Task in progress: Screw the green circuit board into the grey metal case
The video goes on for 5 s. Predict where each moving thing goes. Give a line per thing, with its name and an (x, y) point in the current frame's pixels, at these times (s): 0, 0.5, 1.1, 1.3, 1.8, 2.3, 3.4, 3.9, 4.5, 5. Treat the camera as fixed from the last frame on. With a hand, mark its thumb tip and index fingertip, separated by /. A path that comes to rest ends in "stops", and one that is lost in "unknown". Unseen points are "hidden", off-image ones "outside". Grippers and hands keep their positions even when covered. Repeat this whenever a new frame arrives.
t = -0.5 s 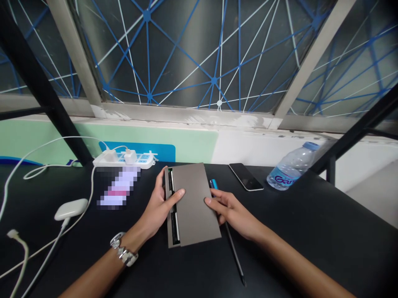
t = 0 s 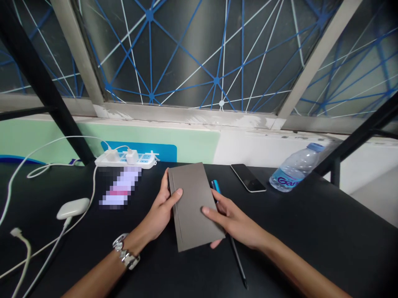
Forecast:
grey metal case cover: (195, 206) (201, 174) (185, 198) (184, 196) (206, 201) stops
grey metal case base with green circuit board: (174, 210) (216, 173) (187, 188) (186, 187) stops
blue-handled screwdriver: (228, 223) (228, 223) (228, 223) (228, 223) (224, 223) (221, 198) (240, 182) (238, 168) (220, 164) (220, 169)
small screw: hidden hidden hidden hidden hidden hidden (192, 200) (202, 197) hidden hidden
left hand: (180, 187)/(170, 167) (160, 191)/(160, 190) (158, 186)/(158, 188) (164, 182)/(163, 183) (178, 190)/(181, 192) (186, 200)/(187, 198) (190, 203)/(191, 200) (202, 199)/(205, 199) (206, 191)/(207, 193) (209, 188)/(208, 187)
right hand: (205, 207)/(197, 188) (217, 196)/(217, 170) (209, 200)/(193, 189) (205, 198)/(190, 188) (213, 200)/(214, 198) (219, 191)/(224, 198) (229, 182)/(226, 185) (220, 173)/(218, 180) (208, 169)/(209, 176) (205, 170)/(212, 176)

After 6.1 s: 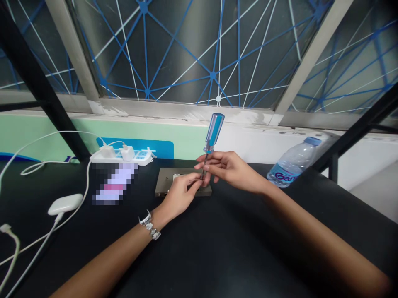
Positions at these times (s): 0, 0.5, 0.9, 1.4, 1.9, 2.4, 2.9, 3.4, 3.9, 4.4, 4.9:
blue-handled screwdriver: (208, 152) (207, 152) (207, 152) (208, 151) (207, 151) (205, 152) (208, 151) (207, 152) (206, 151) (203, 150) (214, 147)
left hand: (203, 180)/(209, 185) (206, 180)/(202, 182) (204, 180)/(210, 185) (204, 181)/(206, 182) (206, 182)/(204, 181) (202, 181)/(208, 185) (204, 180)/(207, 182) (205, 182)/(203, 183) (206, 183)/(206, 180) (201, 180)/(206, 182) (183, 191)/(197, 189)
right hand: (203, 168)/(197, 164) (199, 166)/(206, 167) (204, 167)/(196, 162) (199, 167)/(204, 164) (200, 170)/(204, 170) (202, 167)/(199, 168) (198, 168)/(201, 166) (197, 168)/(206, 170) (200, 167)/(203, 170) (201, 169)/(196, 166) (204, 161)/(210, 163)

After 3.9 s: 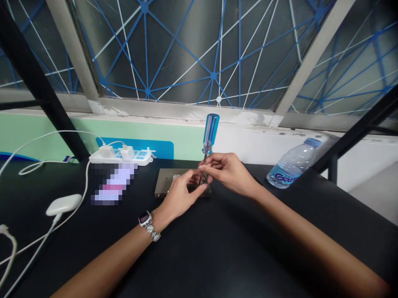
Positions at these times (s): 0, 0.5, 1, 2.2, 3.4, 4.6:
grey metal case cover: (203, 195) (203, 195) (203, 195) (185, 201) (183, 231) (183, 231)
grey metal case base with green circuit board: (182, 179) (182, 179) (182, 179) (184, 191) (183, 203) (183, 203)
blue-handled screwdriver: (206, 152) (203, 151) (215, 148) (225, 186) (203, 139) (199, 144)
left hand: (206, 184)/(206, 181) (201, 181)/(206, 183) (183, 192)/(197, 190) (190, 197)/(177, 179) (180, 179)/(191, 175) (178, 180)/(189, 175)
right hand: (201, 168)/(204, 171) (201, 169)/(196, 167) (205, 162)/(210, 164) (222, 181)/(225, 187) (195, 148)/(199, 150) (194, 157)/(189, 152)

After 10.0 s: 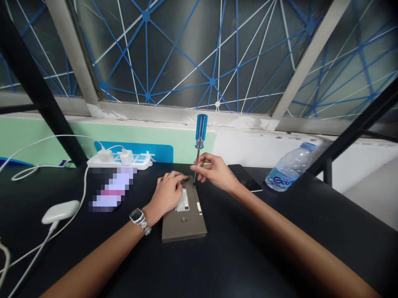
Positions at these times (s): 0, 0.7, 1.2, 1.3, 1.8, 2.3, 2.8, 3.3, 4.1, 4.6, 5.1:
blue-handled screwdriver: (198, 149) (203, 148) (203, 147) (204, 148) (202, 147) (207, 143) (234, 169) (231, 182) (227, 184) (229, 183) (228, 178)
left hand: (178, 184)/(190, 178) (177, 184)/(189, 178) (177, 184)/(189, 178) (178, 184)/(190, 178) (177, 184)/(189, 179) (178, 184)/(189, 179) (179, 185)/(189, 179) (190, 194)/(190, 196) (189, 192)/(192, 195) (160, 186)/(162, 188) (176, 189)/(177, 177)
right hand: (192, 168)/(194, 164) (194, 165)/(201, 165) (192, 166)/(198, 165) (193, 165)/(199, 167) (192, 167)/(200, 166) (198, 162)/(197, 162) (212, 178)/(219, 176) (213, 185)/(220, 184) (212, 188)/(219, 186) (214, 187)/(220, 186) (214, 183)/(218, 183)

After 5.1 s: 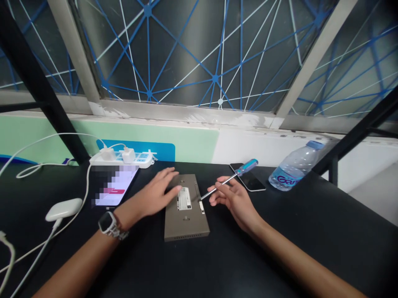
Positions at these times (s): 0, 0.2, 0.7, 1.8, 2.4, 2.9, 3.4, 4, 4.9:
grey metal case cover: (187, 236) (190, 236) (193, 236) (201, 210) (204, 197) (233, 148) (182, 161) (184, 166) (184, 166)
grey metal case base with green circuit board: (186, 206) (189, 206) (191, 206) (174, 211) (179, 199) (198, 208) (195, 209) stops
blue-handled screwdriver: (231, 177) (224, 185) (223, 201) (224, 202) (224, 202) (224, 202) (224, 202) (224, 200) (203, 142)
left hand: (178, 187)/(179, 175) (190, 198)/(189, 180) (190, 193)/(186, 176) (187, 181)/(197, 192) (192, 183)/(192, 180) (192, 191)/(191, 185) (182, 191)/(177, 180) (184, 184)/(182, 174) (186, 177)/(192, 173)
right hand: (217, 182)/(221, 182) (215, 183)/(221, 189) (219, 196)/(224, 197) (216, 209)/(220, 200) (213, 189)/(212, 184) (229, 159)/(232, 158) (187, 167)/(187, 164) (208, 178)/(219, 182) (198, 140)/(201, 145)

